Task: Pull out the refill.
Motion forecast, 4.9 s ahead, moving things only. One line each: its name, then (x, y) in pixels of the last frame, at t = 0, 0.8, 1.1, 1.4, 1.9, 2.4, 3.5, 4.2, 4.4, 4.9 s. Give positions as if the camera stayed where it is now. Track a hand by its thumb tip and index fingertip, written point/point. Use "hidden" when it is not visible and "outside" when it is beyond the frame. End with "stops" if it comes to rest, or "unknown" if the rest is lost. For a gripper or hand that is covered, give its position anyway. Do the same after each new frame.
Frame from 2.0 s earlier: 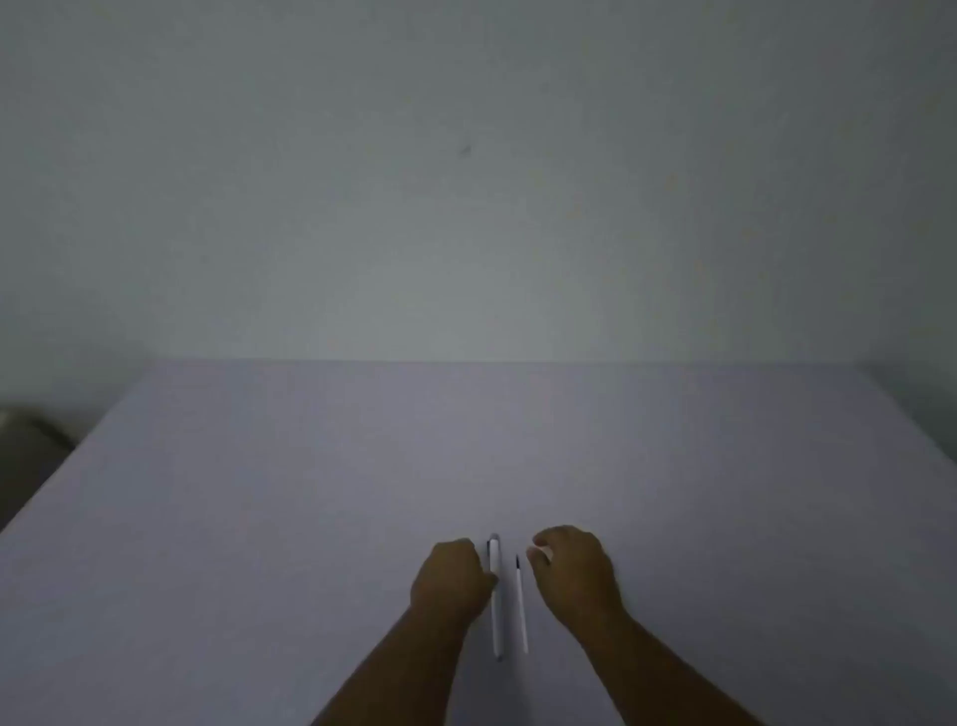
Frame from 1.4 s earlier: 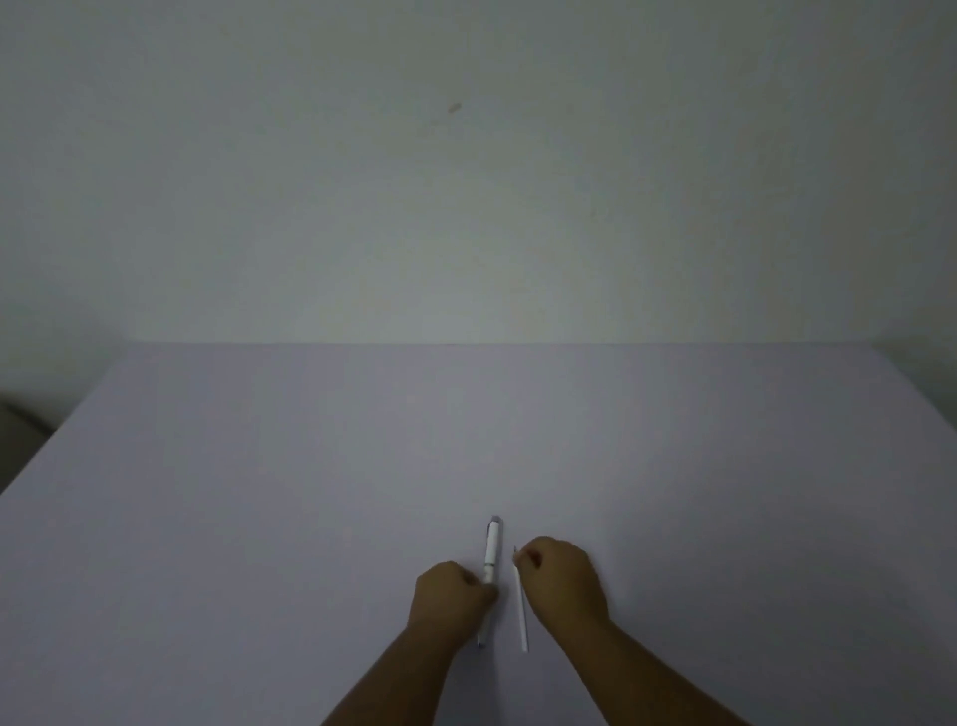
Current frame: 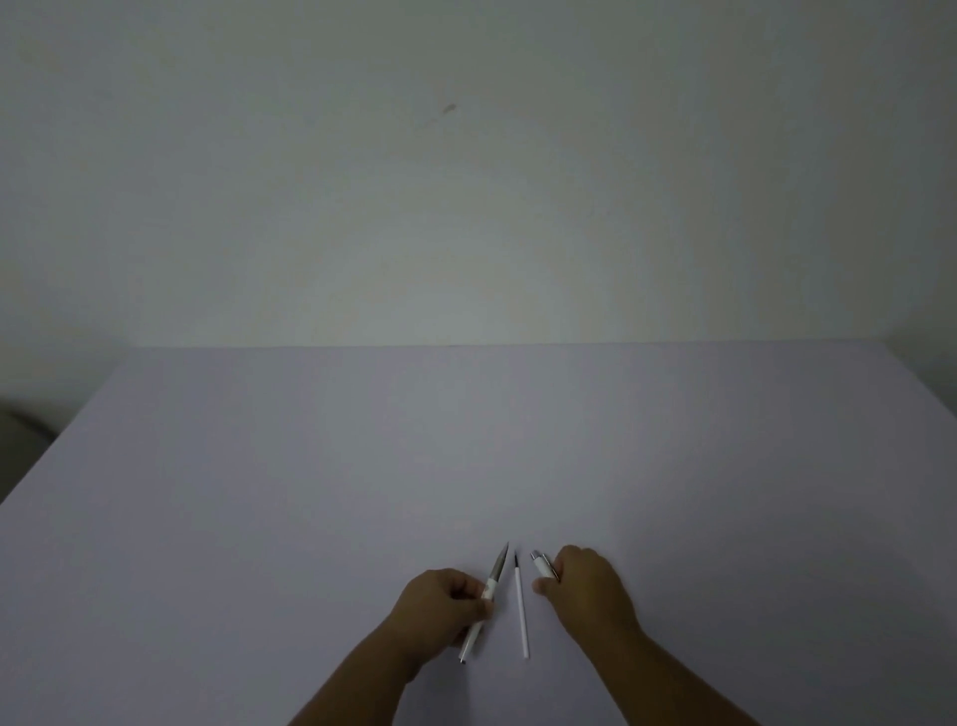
white pen barrel: (477, 621) (479, 613) (495, 580) (495, 569) (488, 561) (489, 547) (484, 543) stops
silver pen grip section: (499, 561) (508, 557) (517, 555) (523, 546) (520, 548) (518, 541) (522, 531) (517, 534) (523, 530) (526, 505)
left hand: (490, 607)/(490, 607) (493, 599)/(493, 599) (503, 578)/(501, 580) (494, 569)/(501, 578) (494, 553)/(498, 554) (492, 536)/(499, 538) (489, 533)/(497, 536) (485, 537)/(494, 546) (486, 536)/(494, 542) (489, 534)/(508, 524)
right hand: (534, 574)/(559, 579) (538, 545)/(554, 570) (504, 535)/(521, 560) (517, 533)/(514, 539) (519, 541)/(524, 546) (514, 530)/(520, 533) (518, 538)/(517, 524) (512, 521)/(516, 530) (515, 533)/(514, 522) (526, 508)/(520, 498)

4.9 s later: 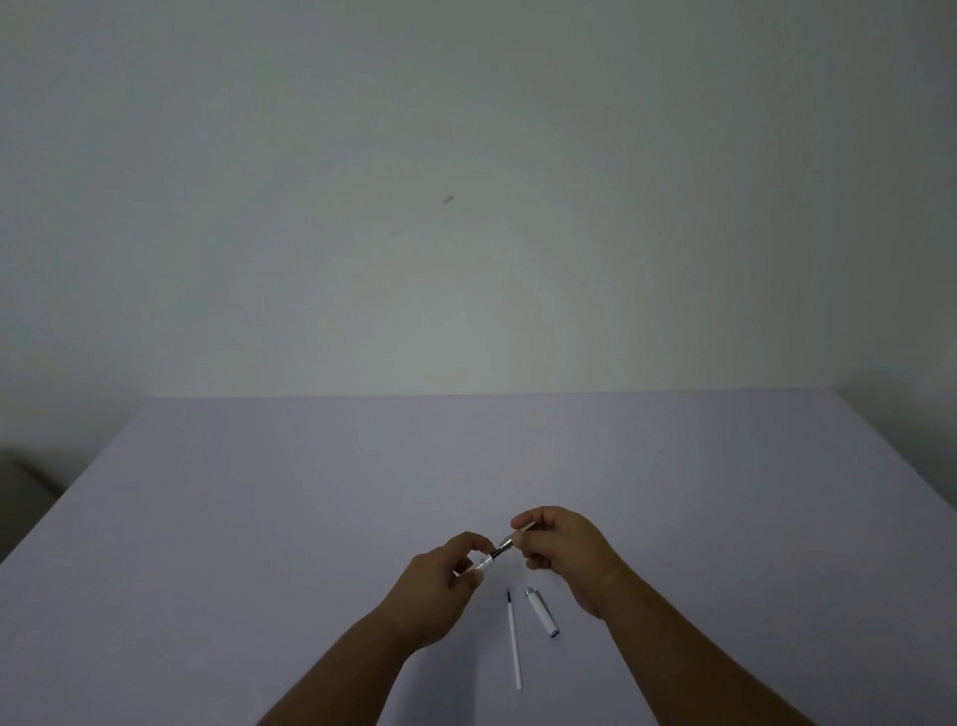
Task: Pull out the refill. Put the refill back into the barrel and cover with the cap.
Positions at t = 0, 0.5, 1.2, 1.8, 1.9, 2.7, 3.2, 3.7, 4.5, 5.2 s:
white pen barrel: (477, 567) (466, 585) (472, 601) (481, 602) (482, 600) (492, 592) (496, 596) (484, 586) (464, 598) (497, 586)
silver pen grip section: (516, 536) (546, 580) (564, 608) stops
white refill with black tip: (514, 639) (514, 639) (514, 639) (514, 639) (514, 639) (514, 639) (514, 639) (514, 639) (507, 595) (526, 564)
translucent refill with dark ink: (498, 551) (490, 565) (497, 580) (506, 584) (507, 583) (587, 586) (586, 610) stops
left hand: (483, 563)/(500, 553) (469, 581)/(486, 573) (476, 592)/(493, 585) (484, 596)/(502, 588) (486, 595)/(503, 587) (494, 587)/(502, 577) (497, 589)/(504, 589) (485, 580)/(494, 576) (463, 596)/(471, 583) (497, 583)/(508, 576)
right hand: (516, 539)/(510, 530) (541, 574)/(548, 569) (556, 605)/(572, 614) (565, 582)/(580, 608) (571, 584)/(577, 601) (581, 554)/(584, 570) (569, 580)/(584, 590) (554, 567)/(563, 578) (510, 587)/(511, 597) (543, 536)/(538, 548)

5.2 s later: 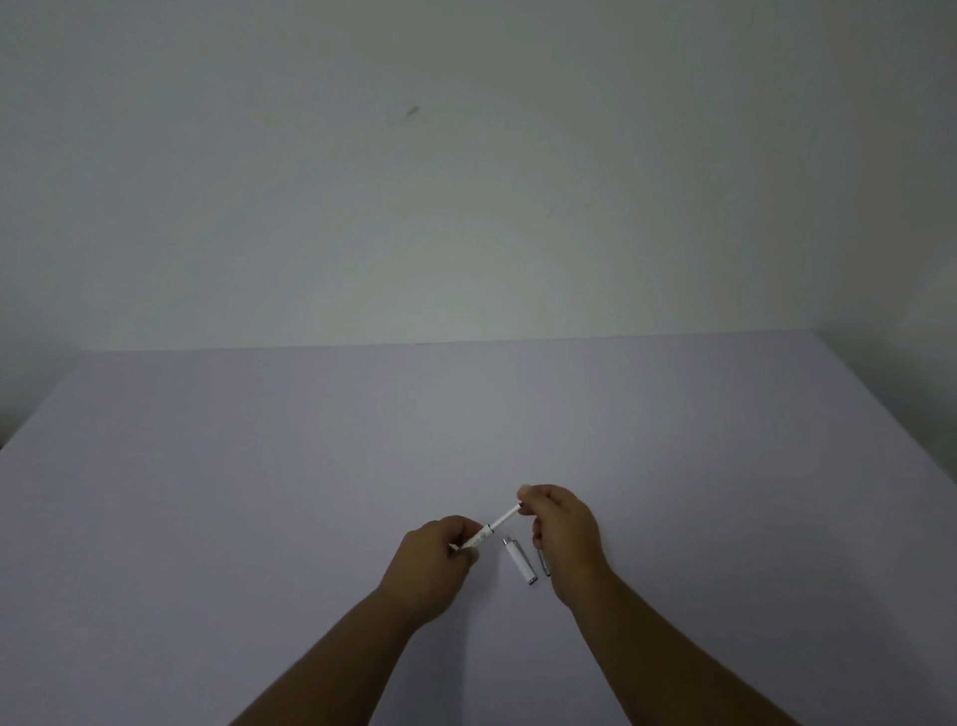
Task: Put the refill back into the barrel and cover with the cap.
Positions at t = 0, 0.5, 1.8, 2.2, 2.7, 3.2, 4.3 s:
white pen barrel: (474, 540) (473, 542) (472, 538) (468, 531) (464, 522) (463, 515) (474, 517)
silver pen grip section: (543, 561) (543, 561) (508, 496) (504, 509) (492, 513) (492, 503) (501, 508)
left hand: (474, 537)/(486, 529) (477, 538)/(496, 522) (475, 532)/(488, 510) (466, 528)/(478, 521) (458, 518)/(474, 508) (459, 510)/(473, 500) (474, 511)/(483, 501)
right hand: (522, 488)/(517, 500) (550, 520)/(552, 538) (510, 491)/(508, 494) (500, 514)/(499, 506) (495, 503)/(497, 514) (488, 489)/(490, 496) (489, 489)/(502, 515)

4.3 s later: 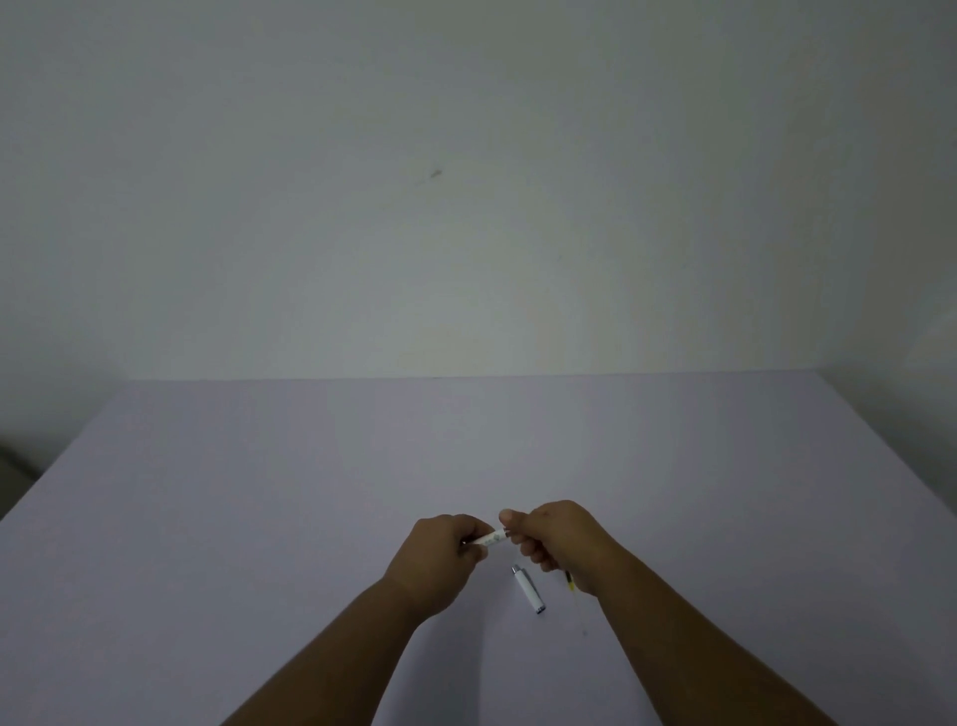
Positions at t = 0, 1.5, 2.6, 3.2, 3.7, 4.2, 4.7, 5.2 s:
white pen barrel: (484, 540) (484, 549) (483, 581) (493, 587) (492, 589) (486, 607) stops
white pen cap with clip: (528, 590) (528, 590) (520, 483) (501, 518) (493, 522) (486, 548) stops
translucent refill with dark ink: (571, 584) (571, 584) (571, 584) hidden hidden (562, 587) (526, 590) (527, 587)
left hand: (484, 534)/(493, 526) (487, 545)/(491, 536) (497, 572)/(488, 565) (503, 574)/(498, 572) (501, 576)/(495, 575) (501, 595)/(485, 591) (501, 595)/(485, 595) (498, 586)/(475, 586)
right hand: (498, 513)/(510, 539) (509, 510)/(510, 527) (528, 477)/(519, 483) (504, 504)/(495, 518) (513, 512)/(504, 520) (569, 578)/(571, 587) (516, 579)/(526, 587) (523, 560)/(534, 577)

